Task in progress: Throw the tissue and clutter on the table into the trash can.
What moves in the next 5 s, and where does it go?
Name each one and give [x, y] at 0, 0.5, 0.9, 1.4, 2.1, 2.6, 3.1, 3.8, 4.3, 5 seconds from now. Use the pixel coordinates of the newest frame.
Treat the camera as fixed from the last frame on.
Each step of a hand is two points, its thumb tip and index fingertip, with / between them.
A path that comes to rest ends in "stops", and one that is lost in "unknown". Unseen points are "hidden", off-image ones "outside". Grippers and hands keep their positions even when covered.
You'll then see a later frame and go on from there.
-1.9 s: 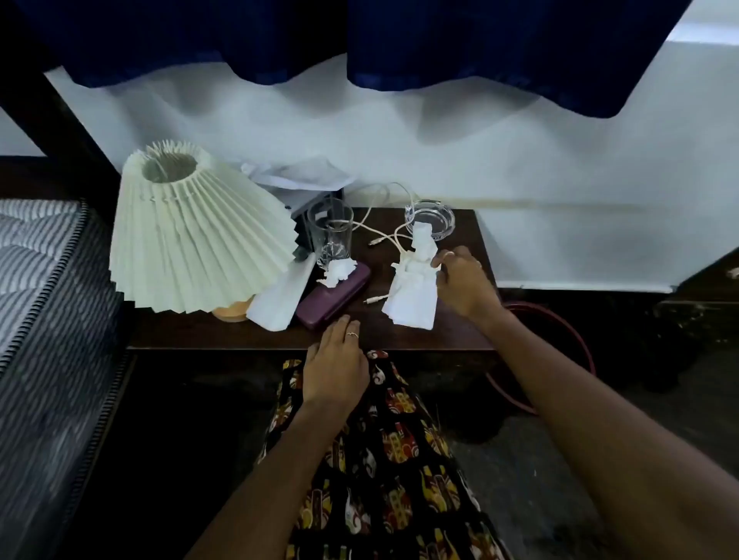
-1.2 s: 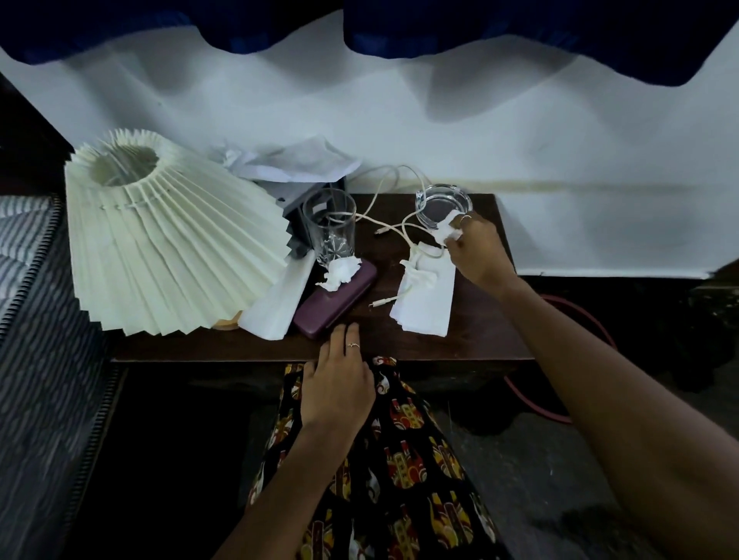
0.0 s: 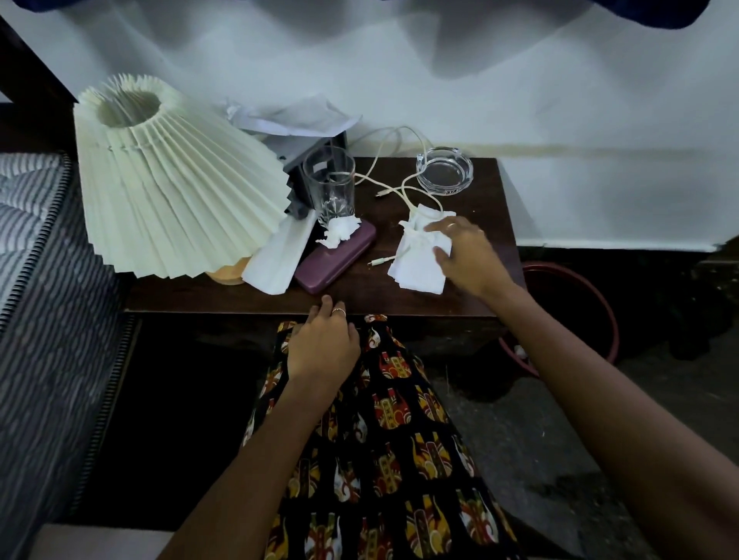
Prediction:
crumpled off-white tissue: [416, 236] [414, 238] [561, 287] hidden hidden hidden hidden hidden hidden hidden
crumpled white tissue wad: [339, 230] [339, 230] [339, 230] [339, 230] [354, 233] [549, 298] hidden hidden hidden hidden
large wrinkled white paper: [293, 119] [293, 119] [293, 119] [293, 119] [293, 119] [293, 119] [293, 119] [260, 120] [275, 102] [534, 211]
left hand: [351, 321]/[339, 298] [350, 318]/[339, 299] [352, 327]/[340, 299] [344, 328]/[332, 301] [335, 327]/[330, 302] [341, 327]/[332, 302] [347, 323]/[331, 307] [339, 322]/[329, 299] [335, 322]/[329, 300] [342, 326]/[333, 300]
right hand: [440, 249]/[428, 229] [432, 236]/[418, 223] [555, 298]/[560, 279] [373, 235]/[369, 209] [352, 235]/[350, 223] [549, 303]/[551, 294] [546, 283]/[554, 267] [291, 154]/[280, 117] [350, 109]/[307, 81] [613, 239]/[568, 206]

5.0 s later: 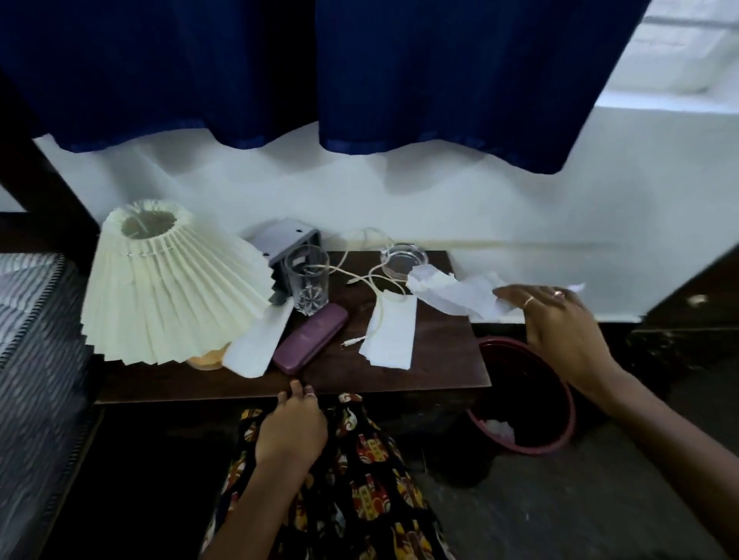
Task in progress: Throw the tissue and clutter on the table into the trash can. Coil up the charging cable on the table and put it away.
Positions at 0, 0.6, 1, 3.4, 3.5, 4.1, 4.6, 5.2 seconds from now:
large wrinkled white paper: [473, 294] [519, 382] [506, 428] stops
green wrapper: hidden hidden hidden [179, 250] [164, 229] [82, 150] [514, 300] [499, 406]
left hand: [318, 405]/[309, 380] [322, 403]/[310, 384] [310, 411]/[307, 380] [187, 414]/[161, 380] [160, 386]/[143, 364] [196, 405]/[190, 376] [273, 402]/[262, 379] [268, 402]/[260, 389]
right hand: [537, 314]/[500, 289] [540, 412]/[539, 385] [465, 355]/[457, 334] [184, 216]/[163, 219] [162, 185]/[141, 187] [110, 60]/[66, 29] [575, 285]/[568, 271] [556, 365]/[555, 363]

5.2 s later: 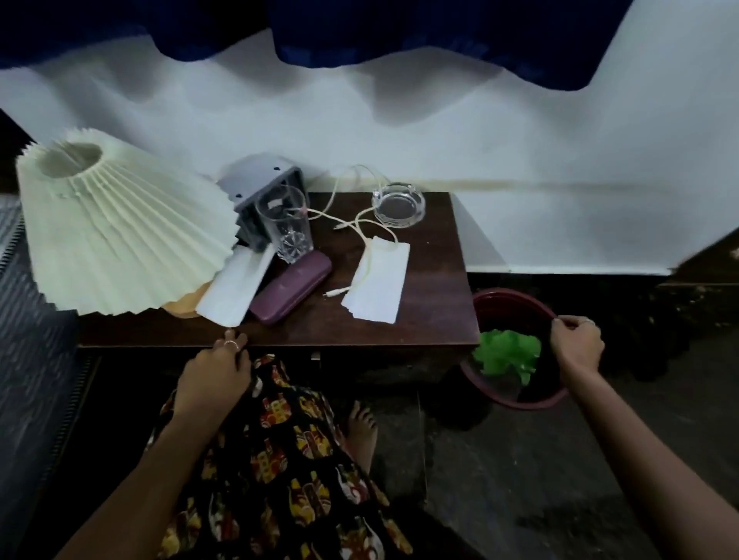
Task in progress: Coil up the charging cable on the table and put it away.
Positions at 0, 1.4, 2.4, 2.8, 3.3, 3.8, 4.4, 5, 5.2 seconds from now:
crumpled white paper ball: hidden hidden [521, 324] [478, 364] stops
white charging cable: [352, 223] [352, 223] [352, 223] [352, 223] [352, 223] [350, 220] [351, 213] [362, 178] [375, 156]
left hand: [244, 352]/[238, 338] [231, 325]/[231, 350] [249, 344]/[240, 339] [251, 347]/[241, 341] [249, 344]/[243, 342] [245, 334]/[241, 345] [248, 325]/[241, 339] [249, 329]/[242, 340] [249, 341]/[240, 348]
right hand: [556, 323]/[556, 320] [207, 183]/[194, 190] [509, 328]/[511, 326] [514, 336]/[530, 331] [392, 271]/[392, 256] [339, 229]/[340, 206] [348, 224]/[339, 215] [361, 166]/[347, 153] [386, 138]/[372, 120]

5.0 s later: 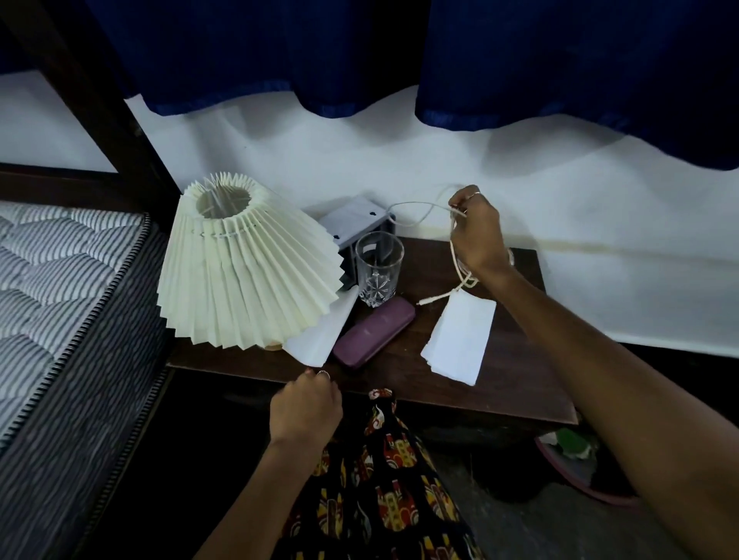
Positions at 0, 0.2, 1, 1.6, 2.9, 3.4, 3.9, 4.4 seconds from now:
white charging cable: [455, 231] [485, 216] outside outside [721, 456] [585, 359] [703, 499] [689, 405]
left hand: [335, 374]/[324, 383] [335, 387]/[323, 392] outside outside [630, 308]/outside [561, 265]/[609, 280] [615, 310]/[705, 419] [677, 268]/outside
right hand: [465, 221]/[451, 208] [506, 201]/[496, 184] [679, 499]/[632, 502] [599, 517]/[548, 553] [674, 340]/[609, 370] [623, 485]/[532, 417] [674, 344]/[680, 329] [593, 437]/[540, 440]

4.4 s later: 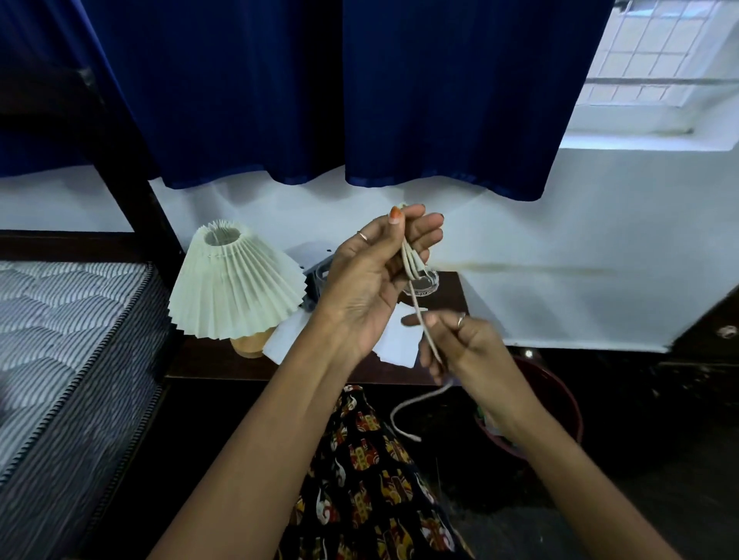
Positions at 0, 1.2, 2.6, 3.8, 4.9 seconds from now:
white charging cable: [412, 259] [432, 286] [415, 318] [410, 328] [403, 339]
left hand: [403, 215]/[429, 212] [411, 244]/[455, 265] [399, 282]/[425, 306] [383, 296]/[390, 319] [376, 308]/[399, 324]
right hand: [425, 317]/[406, 328] [457, 271]/[445, 272] [441, 282]/[425, 282] [402, 331]/[386, 330] [396, 348]/[384, 322]

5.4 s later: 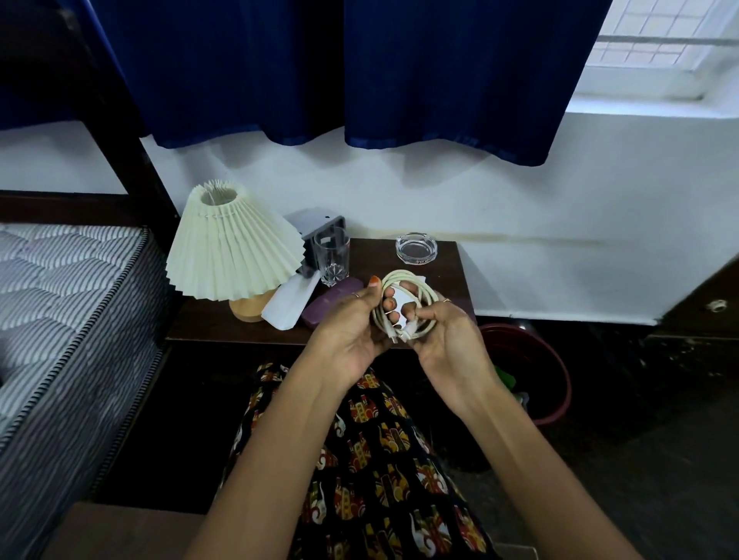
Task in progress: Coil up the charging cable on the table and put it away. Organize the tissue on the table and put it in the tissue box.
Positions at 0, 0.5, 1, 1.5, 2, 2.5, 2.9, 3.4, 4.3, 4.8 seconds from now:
white charging cable: [404, 305] [401, 313] [430, 323] [443, 300] [449, 309] [449, 313] stops
gray plastic organizer box: [316, 233] [316, 233] [316, 233] [316, 233] [316, 233] [316, 233] [316, 233] [316, 233] [319, 228] [351, 227]
left hand: [380, 282]/[395, 293] [375, 294]/[391, 303] [406, 314]/[420, 318] [427, 300]/[425, 298] [425, 329]/[432, 317] [422, 335]/[436, 315] [389, 313]/[398, 299] [318, 321]/[320, 305] [321, 318]/[322, 305] [323, 319]/[324, 305]
right hand: [411, 315]/[392, 291] [405, 334]/[415, 296] [438, 332]/[444, 306] [452, 306]/[450, 289] [462, 315]/[451, 300] [480, 327]/[454, 296] [463, 309]/[436, 288] [375, 242]/[364, 227] [350, 221]/[348, 226] [378, 215]/[384, 222]

